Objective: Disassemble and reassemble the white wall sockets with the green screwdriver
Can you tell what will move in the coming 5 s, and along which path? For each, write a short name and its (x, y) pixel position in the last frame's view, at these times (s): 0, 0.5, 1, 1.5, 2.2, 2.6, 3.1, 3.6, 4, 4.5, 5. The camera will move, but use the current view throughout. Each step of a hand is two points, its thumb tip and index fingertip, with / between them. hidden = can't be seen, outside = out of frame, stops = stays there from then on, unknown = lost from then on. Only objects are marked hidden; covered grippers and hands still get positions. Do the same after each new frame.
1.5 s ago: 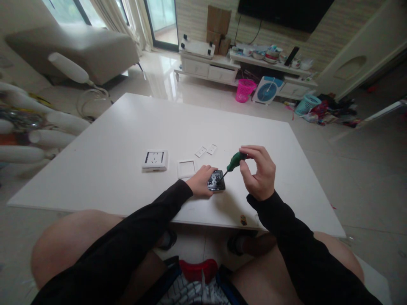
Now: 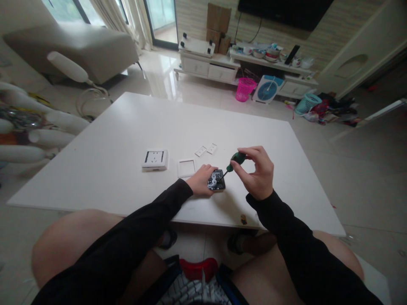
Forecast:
green screwdriver: (235, 161) (234, 160) (234, 160) (234, 160) (234, 160) (246, 156) (251, 156) stops
left hand: (214, 192)/(219, 172) (214, 191)/(219, 172) (215, 191)/(219, 172) (215, 191)/(219, 172) (215, 191)/(219, 172) (213, 192)/(220, 171) (221, 179)/(221, 180) (221, 180)/(221, 180) (219, 186)/(221, 182) (220, 181)/(219, 180) (221, 180)/(219, 180)
right hand: (235, 162)/(237, 151) (238, 162)/(236, 148) (234, 162)/(234, 150) (235, 163)/(235, 150) (232, 164)/(233, 148) (246, 162)/(255, 144) (251, 162)/(258, 145) (252, 162)/(257, 147) stops

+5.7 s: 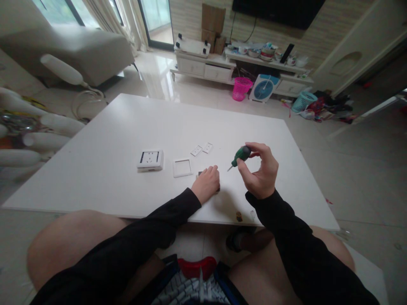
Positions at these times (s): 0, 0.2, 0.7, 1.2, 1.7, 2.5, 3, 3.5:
green screwdriver: (240, 156) (241, 156) (242, 155) (241, 156) (237, 156) (216, 166) (213, 169) (213, 169)
right hand: (241, 160)/(244, 146) (242, 160)/(245, 147) (242, 161)/(245, 146) (242, 161)/(245, 147) (236, 161)/(243, 147) (216, 173)/(219, 158) (213, 176)/(214, 162) (213, 176)/(215, 162)

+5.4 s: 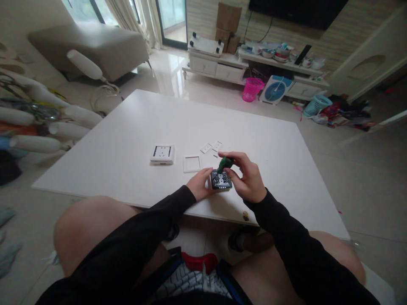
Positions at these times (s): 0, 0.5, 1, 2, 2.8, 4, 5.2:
right hand: (226, 169)/(222, 156) (229, 166)/(227, 155) (227, 165)/(234, 157) (226, 166)/(230, 159) (227, 165)/(228, 156) stops

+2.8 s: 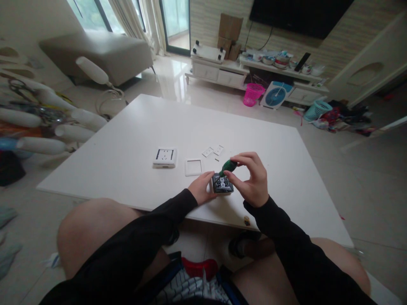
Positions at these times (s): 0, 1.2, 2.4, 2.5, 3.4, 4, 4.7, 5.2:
right hand: (229, 170)/(230, 161) (233, 168)/(232, 160) (232, 168)/(231, 159) (232, 167)/(232, 158) (235, 168)/(232, 157) (234, 168)/(232, 159) (232, 167)/(230, 158) (236, 167)/(232, 157)

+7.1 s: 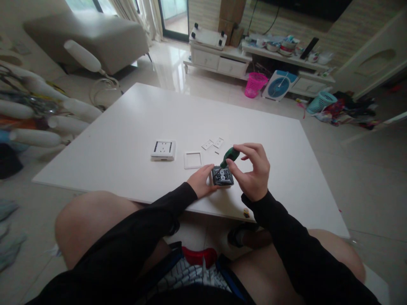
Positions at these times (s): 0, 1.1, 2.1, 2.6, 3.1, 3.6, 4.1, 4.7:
green screwdriver: (230, 156) (231, 157) (262, 151) (262, 151) (262, 151) (262, 152) (262, 151) (255, 152)
left hand: (220, 188)/(217, 166) (220, 188)/(218, 166) (215, 175)/(215, 175) (215, 174)/(215, 176) (218, 172)/(215, 172) stops
right hand: (232, 160)/(232, 148) (231, 161)/(230, 146) (257, 150)/(270, 134) (257, 150)/(268, 135) (256, 150)/(266, 136) (256, 151)/(265, 136) (256, 151)/(265, 136) (248, 154)/(247, 138)

